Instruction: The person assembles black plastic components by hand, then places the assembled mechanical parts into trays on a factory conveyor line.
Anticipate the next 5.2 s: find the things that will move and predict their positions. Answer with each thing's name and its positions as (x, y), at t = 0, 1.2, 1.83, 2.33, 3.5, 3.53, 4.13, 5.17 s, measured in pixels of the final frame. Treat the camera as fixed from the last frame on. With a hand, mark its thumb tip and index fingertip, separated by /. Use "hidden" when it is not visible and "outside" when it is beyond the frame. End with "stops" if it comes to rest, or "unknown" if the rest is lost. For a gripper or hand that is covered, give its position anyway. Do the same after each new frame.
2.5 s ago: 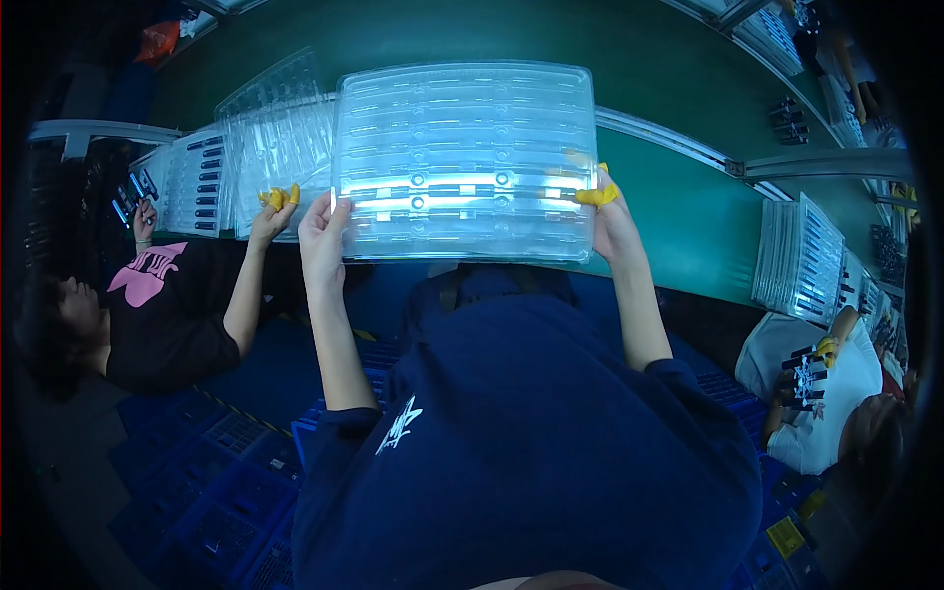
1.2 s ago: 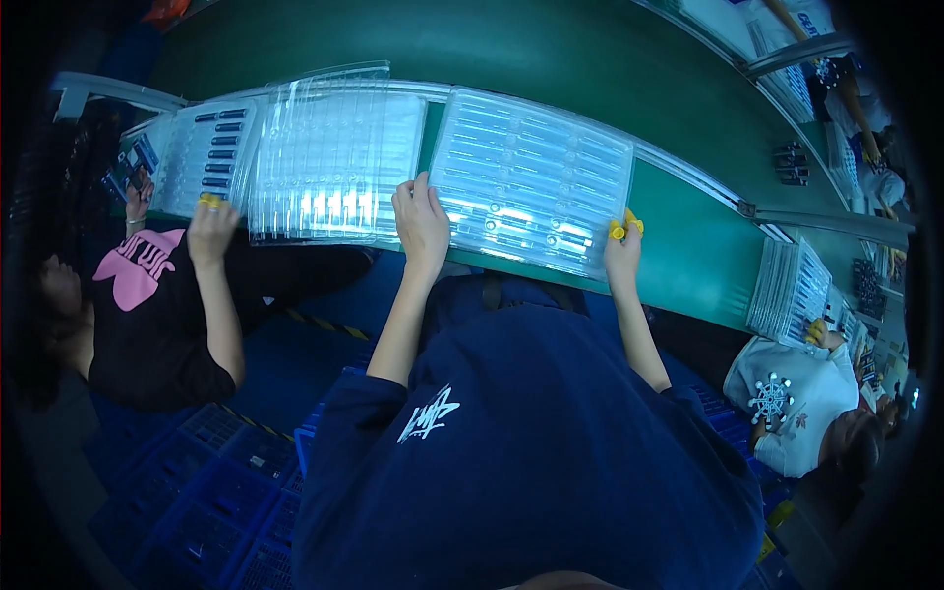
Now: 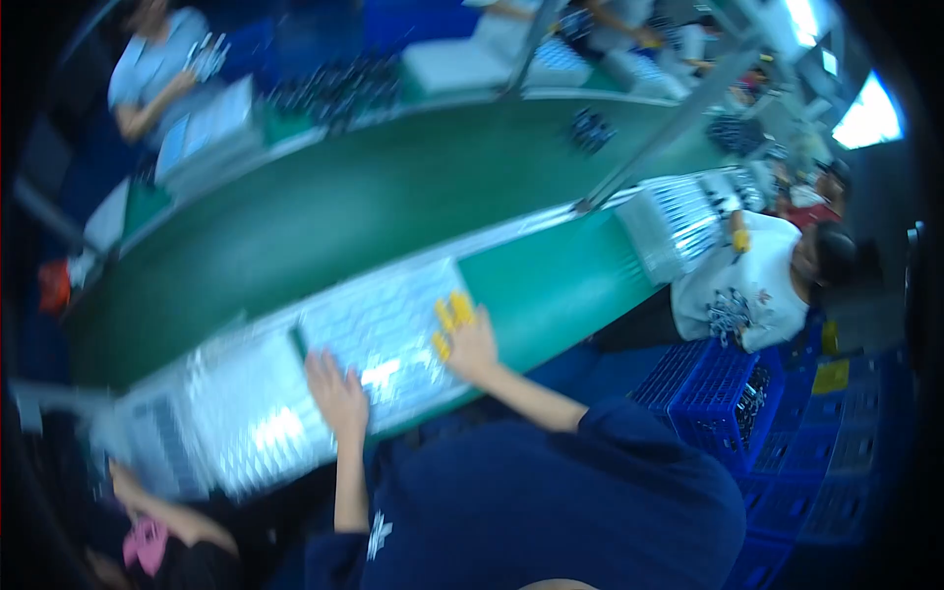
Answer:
star-shaped holder with black tubes: (592, 130) (592, 130) (592, 130) (592, 130) (589, 100) (588, 102) (586, 214) (578, 240)
left hand: (351, 372)/(325, 350) (387, 357)/(359, 328) (409, 348)/(378, 317) (416, 334)/(386, 301) (418, 361)/(408, 339) (415, 364)/(404, 342) (412, 368)/(396, 355) (426, 317)/(412, 309)
right hand: (440, 336)/(444, 304) (435, 306)/(437, 269) (526, 197)/(539, 178) (599, 107)/(614, 105) (610, 90)/(617, 87) (608, 90)/(614, 88) (620, 185)/(622, 170) (605, 217)/(607, 199)

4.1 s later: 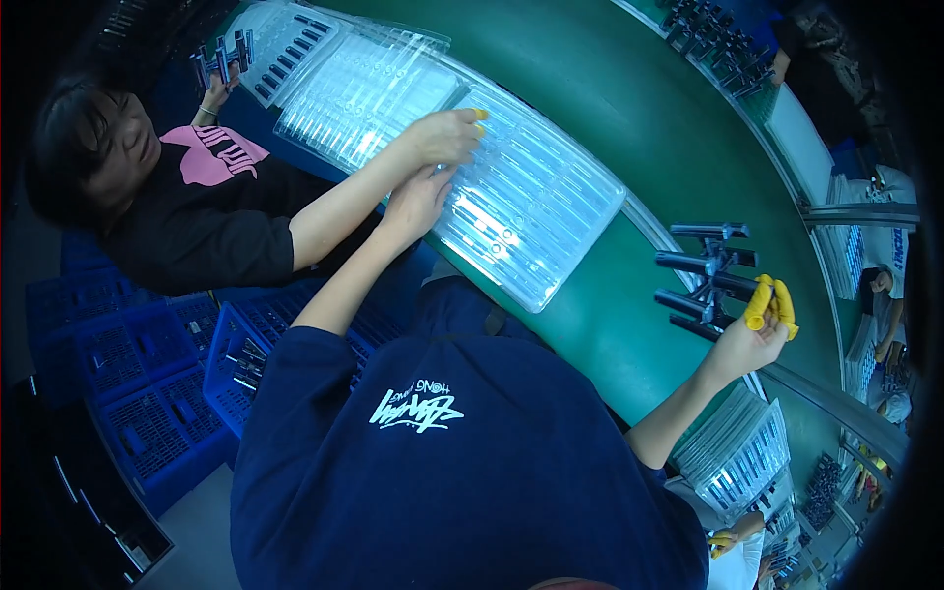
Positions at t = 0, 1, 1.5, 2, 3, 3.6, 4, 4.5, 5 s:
clear plastic tray: (519, 199) (519, 199) (519, 199) (513, 174) (511, 191) stops
star-shaped holder with black tubes: (708, 277) (679, 278) (675, 274) (682, 298) (673, 296) (682, 305) (677, 307) (676, 305) (655, 288)
left hand: (449, 190)/(453, 168) (507, 176)/(507, 161) (543, 113)/(556, 114) (512, 115)/(530, 112) (351, 223)/(368, 218) (396, 284)/(390, 269) (435, 313)/(427, 313) (448, 300)/(430, 299) (427, 270)/(412, 272)
right hand: (760, 292)/(775, 286) (721, 284)/(741, 276) (723, 287)/(740, 281) (729, 310)/(746, 299) (726, 305)/(740, 294) (728, 317)/(745, 307) (723, 318)/(738, 310) (722, 317)/(738, 309) (701, 293)/(719, 285)

